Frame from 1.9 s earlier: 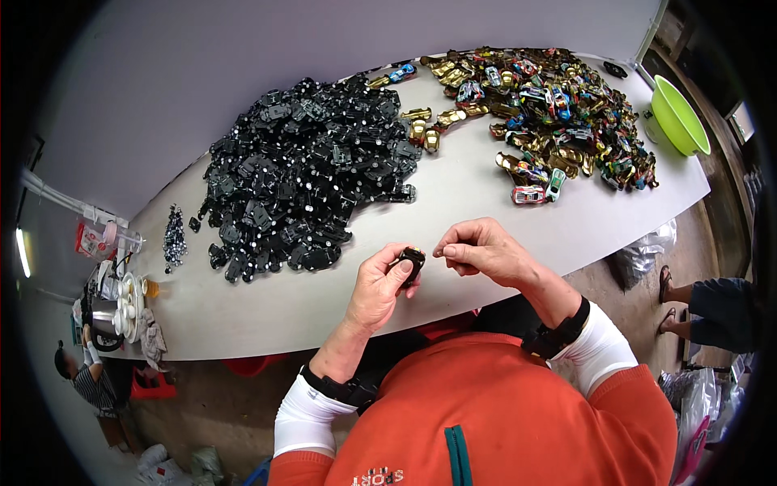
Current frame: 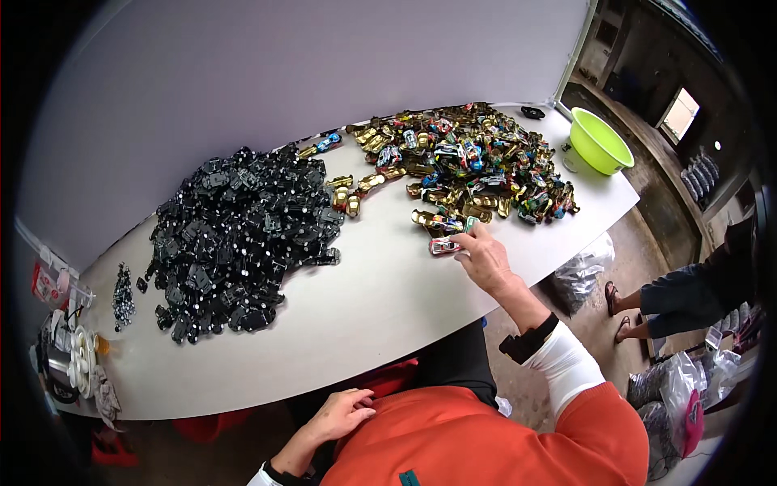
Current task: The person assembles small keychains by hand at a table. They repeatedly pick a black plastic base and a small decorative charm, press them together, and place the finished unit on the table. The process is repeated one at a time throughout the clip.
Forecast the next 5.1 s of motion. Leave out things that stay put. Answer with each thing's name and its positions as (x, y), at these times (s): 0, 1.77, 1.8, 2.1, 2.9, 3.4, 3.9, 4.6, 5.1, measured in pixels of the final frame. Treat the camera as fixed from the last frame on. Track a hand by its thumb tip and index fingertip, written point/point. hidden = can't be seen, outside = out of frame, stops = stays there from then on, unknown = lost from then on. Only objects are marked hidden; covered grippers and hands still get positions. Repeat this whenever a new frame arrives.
black plastic toy car base: hidden (347, 344) (347, 345) (326, 326) (336, 327) (333, 330) (333, 327) (338, 329) (341, 336)
red and white toy car shell: (446, 245) (358, 331) (358, 331) (358, 303) (347, 318) (341, 329) (339, 328) (342, 331) (342, 337)
small dark hand tool: hidden hidden hidden (389, 318) (384, 320) (371, 331) (373, 334) stops
left hand: (372, 407)/(373, 392) (335, 342)/(339, 313) (335, 342)/(339, 313) (314, 332)/(318, 306) (334, 336)/(328, 307) (343, 343)/(335, 312) (339, 342)/(334, 312) (341, 342)/(340, 314) (347, 343)/(341, 316)
right hand: (461, 256)/(460, 244) (369, 323)/(352, 324) (369, 323)/(352, 325) (366, 301)/(356, 300) (360, 332)/(357, 316) (352, 343)/(342, 318) (354, 345)/(339, 310) (354, 343)/(342, 320) (356, 347)/(337, 326)

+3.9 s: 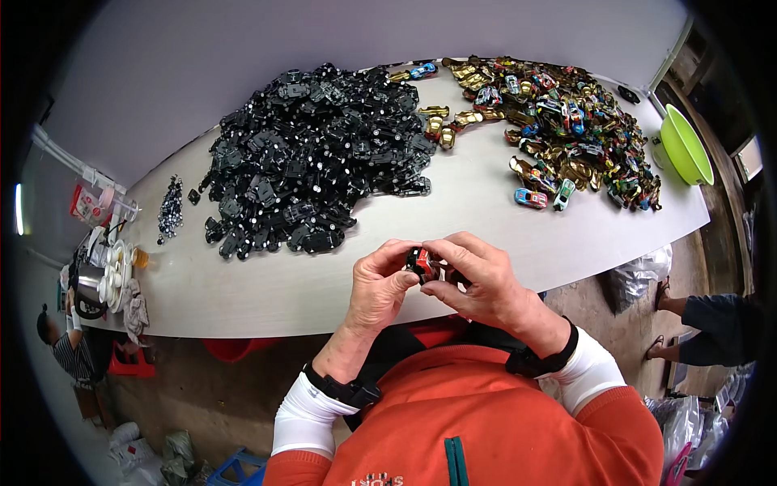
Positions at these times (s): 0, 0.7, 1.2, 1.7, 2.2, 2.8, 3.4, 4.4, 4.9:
black plastic toy car base: (415, 262) (421, 265) (423, 274) (428, 282) (402, 261) (416, 268) (419, 253) (427, 291) (429, 285)
red and white toy car shell: (426, 264) (431, 268) (430, 275) (432, 273) (418, 259) (424, 262) (424, 247) (433, 284) (432, 280)
left hand: (418, 280)/(418, 245) (421, 280)/(425, 249) (427, 284)/(426, 252) (432, 272)/(427, 252) (401, 256)/(401, 252) (419, 264)/(416, 257) (418, 246)/(415, 242) (432, 296)/(441, 290) (431, 291)/(439, 288)
right hand: (432, 286)/(429, 244) (435, 284)/(430, 256) (435, 290)/(424, 262) (433, 281)/(439, 248) (451, 260)/(439, 251) (443, 274)/(441, 271) (442, 263)/(441, 263) (445, 289)/(442, 289) (443, 279)/(438, 278)

